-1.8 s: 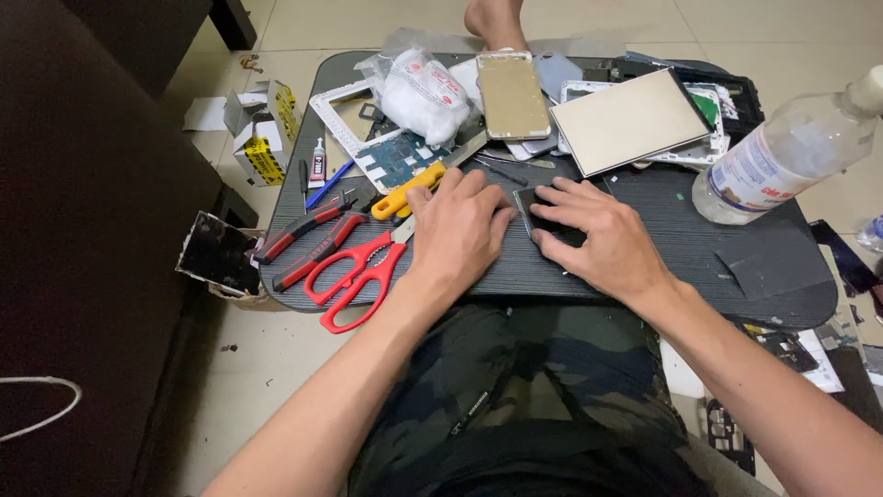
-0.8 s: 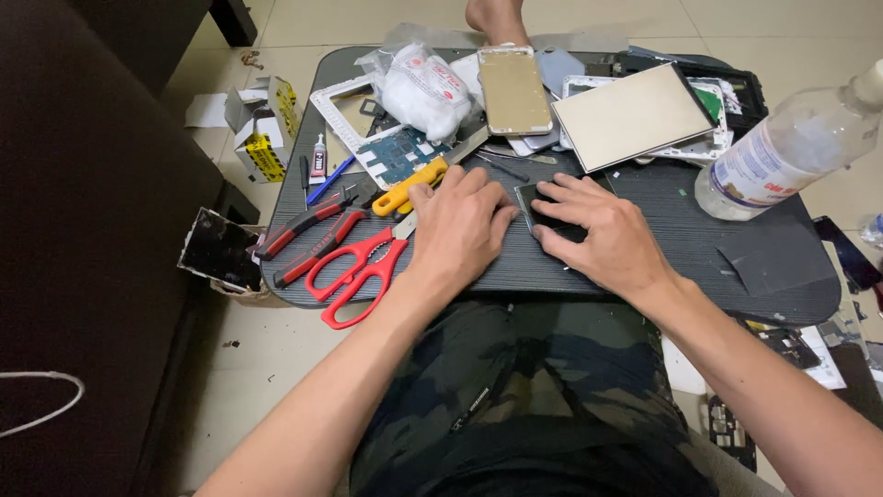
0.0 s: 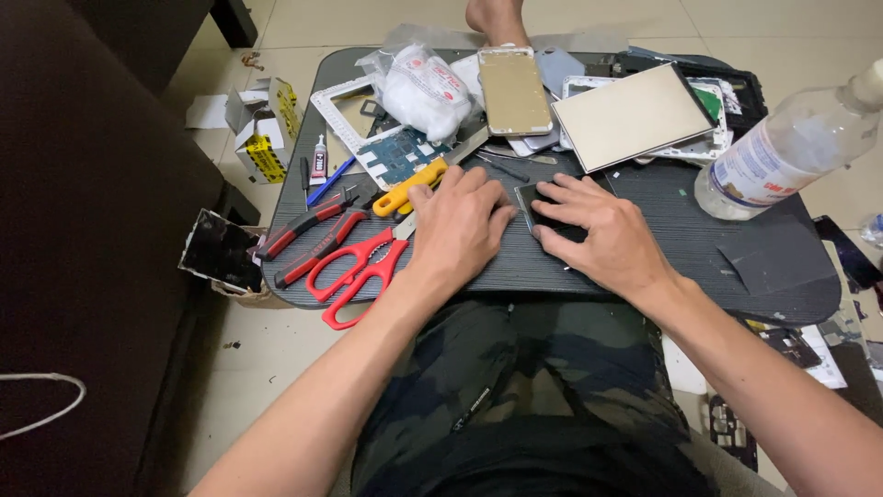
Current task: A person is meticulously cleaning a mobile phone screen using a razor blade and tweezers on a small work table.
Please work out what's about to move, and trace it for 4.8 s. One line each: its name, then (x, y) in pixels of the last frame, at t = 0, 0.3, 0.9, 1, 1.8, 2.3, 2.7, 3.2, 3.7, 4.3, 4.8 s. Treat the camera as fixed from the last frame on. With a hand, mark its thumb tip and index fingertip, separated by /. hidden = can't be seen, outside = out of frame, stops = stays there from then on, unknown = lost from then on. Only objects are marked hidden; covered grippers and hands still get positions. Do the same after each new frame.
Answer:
black phone screen: (556, 213) (556, 213) (557, 212) (557, 213) (557, 213) (556, 213) (556, 213) (561, 208) (571, 202) (574, 203) (580, 206)
thin metal razor blade: hidden hidden hidden hidden hidden hidden hidden hidden hidden (532, 233) (504, 202)
left hand: (508, 207)/(499, 210) (510, 208)/(501, 211) (508, 209)/(501, 210) (508, 210)/(500, 212) (509, 215)/(500, 213) (509, 217)/(501, 218) (508, 216)/(499, 216) (503, 205)/(493, 198) (584, 258)/(574, 236) (518, 241)/(529, 226) (515, 203)/(518, 194)
right hand: (539, 228)/(534, 202) (538, 228)/(534, 202) (538, 230)/(534, 202) (537, 230)/(533, 201) (539, 230)/(532, 203) (538, 230)/(533, 203) (537, 230)/(532, 203) (542, 217)/(538, 198) (574, 207)/(571, 187) (561, 231)/(550, 217) (540, 225)/(541, 202)

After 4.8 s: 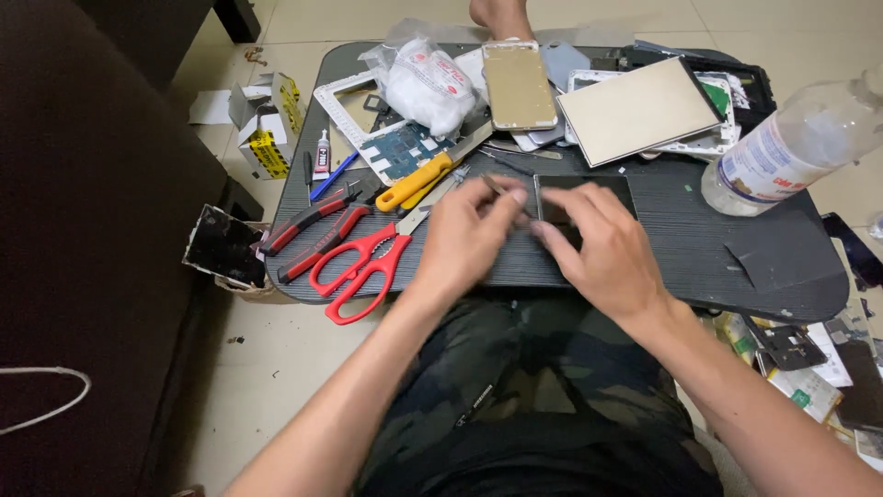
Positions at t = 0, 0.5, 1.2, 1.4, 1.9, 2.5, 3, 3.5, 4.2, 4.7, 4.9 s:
left hand: (516, 197)/(519, 188) (520, 193)/(519, 183) (520, 207)/(521, 189) (523, 213)/(527, 196) (522, 217)/(529, 204) (523, 217)/(525, 205) (523, 214)/(524, 201) (522, 211)/(522, 198) (515, 208)/(522, 193) stops
right hand: (542, 220)/(543, 196) (536, 224)/(538, 214) (548, 227)/(554, 222) (548, 223)/(569, 228) (547, 226)/(573, 231) (549, 226)/(572, 233) (542, 226)/(550, 223) (547, 223)/(539, 220) (539, 216)/(543, 216) (546, 218)/(551, 224) (551, 219)/(555, 226)

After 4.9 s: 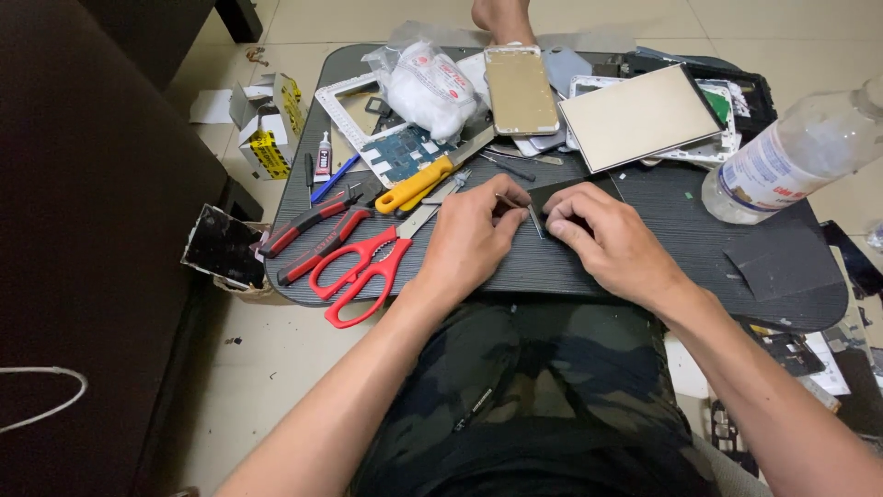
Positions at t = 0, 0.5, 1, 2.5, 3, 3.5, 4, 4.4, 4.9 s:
black phone screen: (577, 202) (575, 204) (575, 205) (574, 208) (577, 210) (576, 209) (577, 210) (577, 210) (575, 221)
thin metal razor blade: (510, 202) (509, 201) (511, 204) (514, 205) (514, 204) (509, 200) (503, 193) (492, 187) (509, 216)
left hand: (519, 214)/(524, 201) (519, 213)/(526, 201) (517, 215)/(527, 202) (524, 219)/(528, 205) (524, 220)/(528, 207) (523, 214)/(525, 195) (523, 211)/(521, 198) (511, 200)/(507, 181) (524, 242)/(528, 221)
right hand: (554, 226)/(558, 233) (561, 220)/(554, 225) (564, 214)/(553, 222) (578, 204)/(566, 209) (598, 189)/(584, 197) (619, 199)/(610, 194) (640, 192)/(656, 215) (605, 223)/(602, 179) (563, 247)/(554, 202)

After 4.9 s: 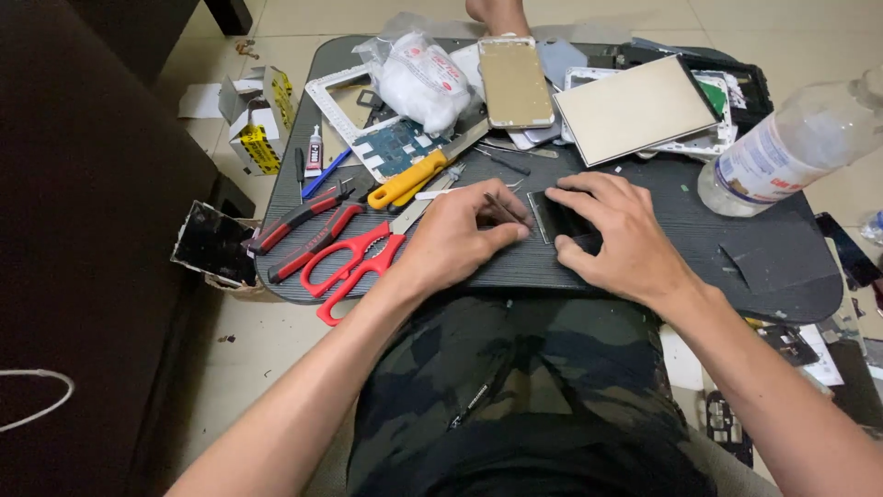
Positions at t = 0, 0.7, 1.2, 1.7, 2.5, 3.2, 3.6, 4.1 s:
left hand: (521, 236)/(525, 215) (533, 245)/(538, 229) (533, 245)/(537, 229) (533, 245)/(536, 229) (534, 244)/(535, 229) (522, 222)/(525, 200) (529, 232)/(533, 212) (526, 219)/(530, 200)

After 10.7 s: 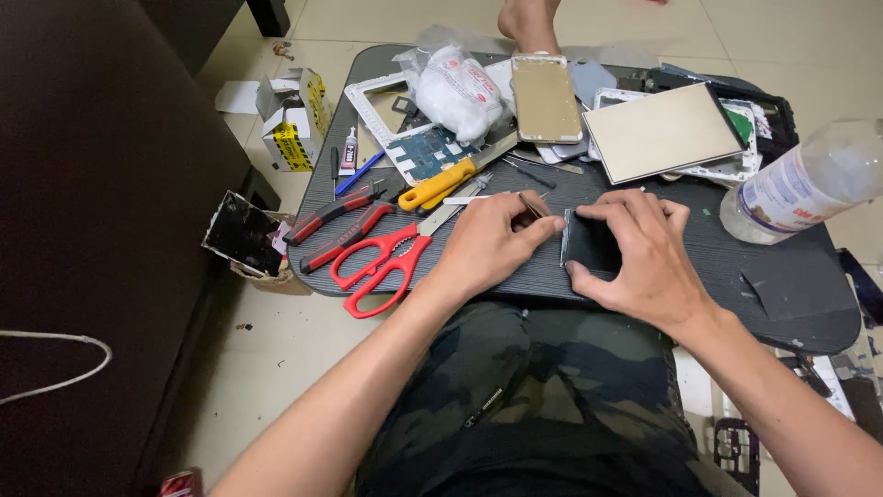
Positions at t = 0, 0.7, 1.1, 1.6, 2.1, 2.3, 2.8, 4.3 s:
thin metal razor blade: (533, 207) (531, 208) (534, 212) (535, 213) (536, 219) (537, 217) (539, 217) (543, 227)

